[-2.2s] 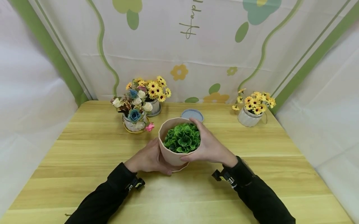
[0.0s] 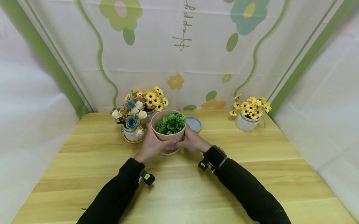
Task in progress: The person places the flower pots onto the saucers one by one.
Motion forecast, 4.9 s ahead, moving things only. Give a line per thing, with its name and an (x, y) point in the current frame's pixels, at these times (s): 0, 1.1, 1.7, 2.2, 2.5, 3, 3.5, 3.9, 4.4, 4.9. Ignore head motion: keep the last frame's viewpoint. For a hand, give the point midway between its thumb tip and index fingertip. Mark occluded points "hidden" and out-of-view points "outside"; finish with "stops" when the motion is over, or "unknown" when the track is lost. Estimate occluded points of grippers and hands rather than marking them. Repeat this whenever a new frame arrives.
pink pot with green plant: (169, 129) (160, 117) stops
pink saucer: (169, 147) (162, 134) stops
blue-gray saucer: (192, 125) (192, 125) (192, 125) (192, 125) (192, 125) (192, 125) (192, 124) (192, 125) (193, 128) (193, 141)
left hand: (164, 128) (153, 117) (159, 130) (169, 147) (181, 140) (192, 126) (191, 124) (192, 124) (192, 126) (192, 139)
right hand: (174, 132) (164, 121) (177, 122) (212, 132) (238, 130) (257, 121) (255, 114) (249, 115) stops

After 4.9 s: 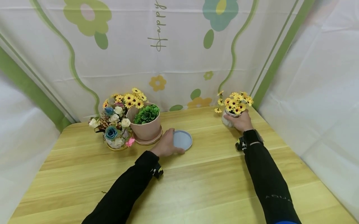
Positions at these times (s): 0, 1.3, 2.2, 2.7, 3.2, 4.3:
blue-gray saucer: (181, 141) (169, 166) (170, 166) (169, 167) (169, 168) (169, 176)
white pot with yellow daisies: (233, 111) (215, 124) (190, 141) (189, 143) (183, 141) (168, 157)
left hand: (180, 139) (168, 166) (169, 165) (169, 166) (169, 164) (166, 164)
right hand: (234, 110) (212, 123) (190, 145) (188, 146) (182, 147) (165, 163)

